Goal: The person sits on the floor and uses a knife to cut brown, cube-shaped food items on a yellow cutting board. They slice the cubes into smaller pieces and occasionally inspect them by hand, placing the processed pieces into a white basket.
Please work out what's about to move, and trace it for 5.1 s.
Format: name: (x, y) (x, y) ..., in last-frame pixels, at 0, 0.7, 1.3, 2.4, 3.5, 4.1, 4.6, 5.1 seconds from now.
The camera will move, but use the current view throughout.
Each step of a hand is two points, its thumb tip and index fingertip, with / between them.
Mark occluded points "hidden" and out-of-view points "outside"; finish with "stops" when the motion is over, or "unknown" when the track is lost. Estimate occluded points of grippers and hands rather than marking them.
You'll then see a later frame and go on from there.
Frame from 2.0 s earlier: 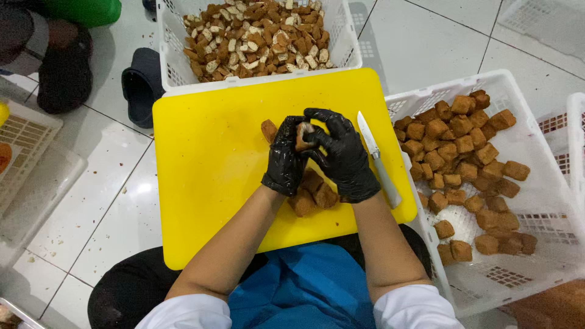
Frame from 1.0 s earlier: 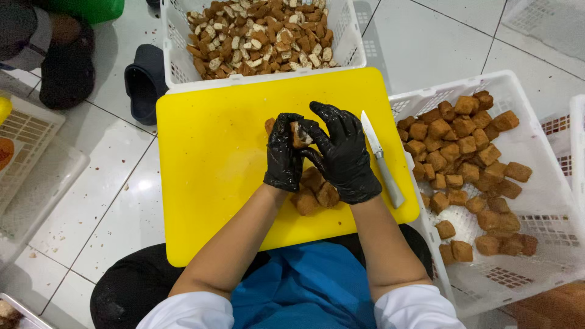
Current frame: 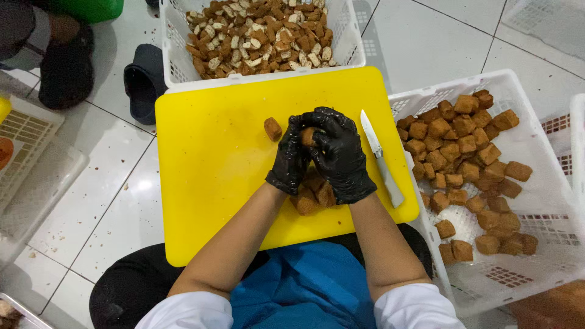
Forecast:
brown fried tofu cube: (309, 137) (281, 138) (258, 138) stops
brown fried tofu cube: (314, 181) (309, 177) (306, 132) (308, 131) hidden (320, 135) (315, 144) (316, 137)
brown fried tofu cube: (326, 195) (326, 195) (326, 195) (326, 195) (335, 152) (321, 154) stops
left hand: (300, 125)/(312, 118) (255, 107)/(246, 110) (293, 117)/(307, 113) (299, 125)/(312, 123) (328, 140)/(332, 121) (301, 126)/(321, 127) (304, 128)/(317, 119) (301, 125)/(318, 120)
right hand: (311, 148)/(307, 131) (312, 185)/(322, 168) (318, 145)/(320, 135) (308, 154)/(310, 126) (338, 136)/(343, 125) (313, 148)/(322, 128) (320, 155)/(314, 137) (314, 149)/(315, 130)

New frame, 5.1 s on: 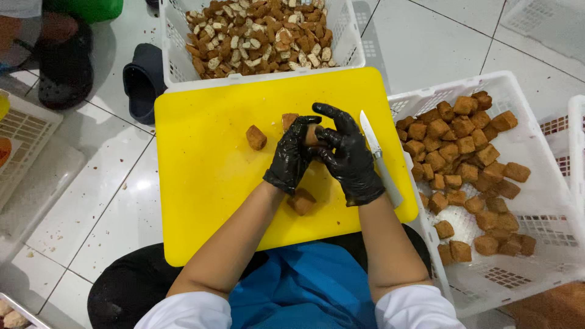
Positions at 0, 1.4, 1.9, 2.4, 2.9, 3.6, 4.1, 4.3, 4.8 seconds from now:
brown fried tofu cube: (314, 135) (312, 130) (302, 115) (290, 96) stops
brown fried tofu cube: (302, 201) (302, 201) (302, 201) (314, 155) (306, 133) (313, 132) (319, 137) stops
left hand: (299, 124)/(316, 120) (301, 121)/(313, 117) (312, 126)/(315, 120) (314, 135)/(318, 123) (295, 123)/(309, 117) (306, 130)/(317, 129) (308, 127)/(324, 119) (312, 132)/(326, 126) (318, 145)/(321, 124)
right hand: (313, 148)/(314, 130) (314, 152)/(323, 120) (309, 157)/(316, 135) (310, 169)/(315, 151) (306, 142)/(312, 128) (311, 148)/(309, 127) (311, 148)/(314, 123) (321, 151)/(316, 126) (318, 147)/(320, 122)

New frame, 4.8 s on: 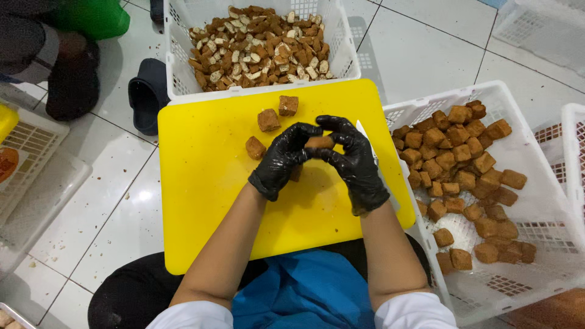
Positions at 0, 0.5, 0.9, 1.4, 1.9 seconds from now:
brown fried tofu cube: (295, 173) (295, 173) (295, 173) (295, 173) (303, 164)
brown fried tofu cube: (319, 143) (311, 147) (312, 144) (304, 137) hidden
left hand: (315, 153)/(318, 133) (306, 137)/(318, 129) (303, 135)/(318, 127) (293, 130)/(300, 117) (285, 139)/(280, 110)
right hand: (315, 155)/(317, 131) (311, 158)/(306, 140) (305, 157)/(304, 143) (304, 157)/(306, 134) (296, 175)/(298, 156)

